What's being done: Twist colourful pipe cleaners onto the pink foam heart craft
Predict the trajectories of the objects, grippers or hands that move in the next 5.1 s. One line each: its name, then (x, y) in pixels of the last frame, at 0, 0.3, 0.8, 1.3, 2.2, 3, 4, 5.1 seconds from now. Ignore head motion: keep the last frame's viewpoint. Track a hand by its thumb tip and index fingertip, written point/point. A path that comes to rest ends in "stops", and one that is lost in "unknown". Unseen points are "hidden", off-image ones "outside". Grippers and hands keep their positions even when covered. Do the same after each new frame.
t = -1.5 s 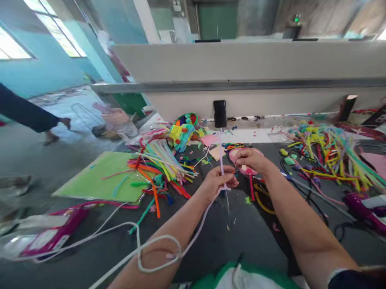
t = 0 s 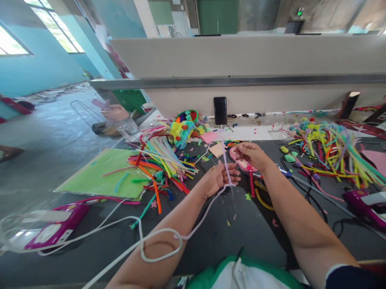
lilac pipe cleaner and wire frame: (228, 172) (229, 170) (218, 162) (220, 160) (217, 169) (219, 173) (228, 170) (227, 184)
left hand: (223, 162)/(235, 167) (218, 159)/(231, 164) (211, 156)/(214, 153) (209, 157)/(210, 156) (225, 166)/(226, 164) (207, 154)/(229, 158) (198, 150)/(196, 144) (220, 165)/(222, 167)
right hand: (239, 148)/(234, 151) (241, 147)/(238, 151) (223, 161)/(218, 159) (220, 165)/(219, 168) (229, 153)/(229, 153) (231, 157)/(231, 156) (231, 154)/(232, 155) (228, 172)/(225, 173)

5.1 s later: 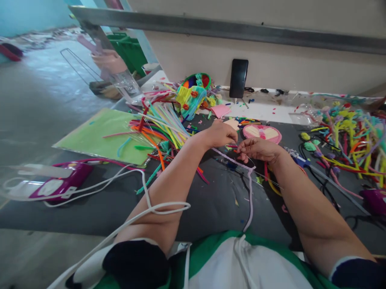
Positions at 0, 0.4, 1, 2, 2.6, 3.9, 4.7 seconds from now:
lilac pipe cleaner and wire frame: (240, 165) (239, 166) (239, 167) (253, 122) (248, 118) (246, 122) (248, 114)
left hand: (234, 143)/(236, 145) (235, 144)/(236, 148) (236, 145)/(237, 148) (220, 94)/(217, 88) (245, 124)/(245, 122) (248, 130)/(247, 129) (255, 126)/(258, 104)
right hand: (243, 152)/(238, 152) (242, 153)/(237, 154) (243, 155)/(237, 153) (257, 129)/(254, 125) (258, 124)/(252, 122) (270, 117)/(264, 115) (274, 180)/(274, 164)

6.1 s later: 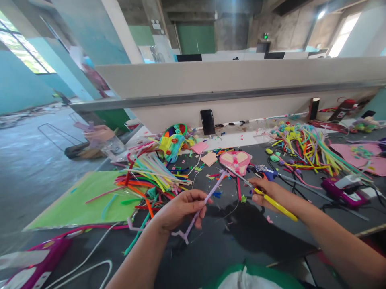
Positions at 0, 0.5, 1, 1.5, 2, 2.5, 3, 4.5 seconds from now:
lilac pipe cleaner and wire frame: (199, 211) (199, 215) (199, 217) (198, 217) (198, 218) (199, 218) (197, 221) (205, 185)
red and yellow handled scissors: (256, 191) (251, 193) (251, 194) (250, 194) (249, 196) (250, 199) (249, 197) (246, 218)
left hand: (205, 204)/(210, 203) (208, 207)/(212, 208) (208, 208)/(212, 209) (208, 208)/(212, 209) (208, 209)/(212, 209) (208, 210)/(212, 210) (209, 212)/(213, 213) (201, 168)/(204, 165)
right hand: (251, 200)/(246, 191) (246, 199)/(242, 195) (245, 198)/(241, 195) (244, 200)/(242, 197) (242, 203)/(244, 200) (243, 208)/(244, 200) (247, 205)/(243, 200) (233, 192)/(227, 187)

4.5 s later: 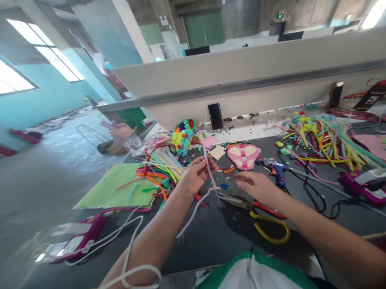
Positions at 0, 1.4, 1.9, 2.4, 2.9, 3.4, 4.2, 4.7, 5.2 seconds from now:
lilac pipe cleaner and wire frame: (212, 177) (220, 178) (217, 179) (216, 179) (207, 174) (209, 171) stops
pink heart craft: (244, 156) (243, 154) (234, 138) (233, 140) (233, 140) (219, 150) (221, 156) (226, 159) (227, 161)
left hand: (208, 161)/(210, 158) (217, 170)/(219, 170) (214, 172)/(216, 172) (213, 172)/(215, 172) (204, 167)/(204, 166) (209, 166)/(206, 161) (213, 169)/(209, 160) (218, 171)/(214, 161) (218, 170)/(214, 159)
right hand: (238, 184)/(233, 179) (243, 170)/(249, 174) (250, 158)/(251, 163) (243, 164)/(244, 168) (242, 164)/(243, 170) (235, 174)/(236, 179) (233, 177)/(230, 175) (235, 174)/(234, 173) (235, 177)/(233, 172)

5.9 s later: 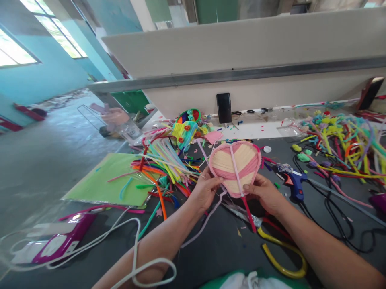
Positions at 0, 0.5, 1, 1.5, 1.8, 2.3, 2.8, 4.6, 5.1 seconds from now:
lilac pipe cleaner and wire frame: (214, 177) (212, 177) (209, 174) (210, 175) (205, 173) (208, 221) (228, 232) hidden hidden
left hand: (226, 179)/(220, 161) (223, 174)/(219, 161) (214, 168)/(212, 168) (212, 165)/(215, 164) (204, 159)/(208, 159) (218, 207)/(223, 212) (240, 229)/(244, 233) unknown
right hand: (245, 187)/(243, 179) (244, 190)/(243, 182) (245, 188)/(243, 181) (246, 186)/(245, 178) (248, 182)/(247, 175) (251, 181)/(251, 184) (250, 182)/(246, 179) (157, 194)/(167, 183) (161, 170)/(168, 163)

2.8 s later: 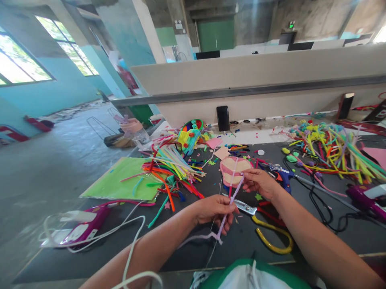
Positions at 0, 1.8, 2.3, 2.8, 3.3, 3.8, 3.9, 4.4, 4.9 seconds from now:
lilac pipe cleaner and wire frame: (227, 214) hidden hidden (221, 230) (221, 220) (226, 218) (227, 218) stops
single lilac pipe cleaner: hidden hidden hidden (172, 164) (227, 141) (271, 154) (265, 165) (292, 168) (283, 162)
right hand: (245, 175)/(241, 174) (167, 188)/(175, 179) (169, 170)/(175, 165) (167, 161)/(167, 163) (223, 135)/(227, 121) (258, 171)/(252, 168) (255, 177)/(250, 174) (252, 190)/(244, 178) (274, 168)/(273, 158)

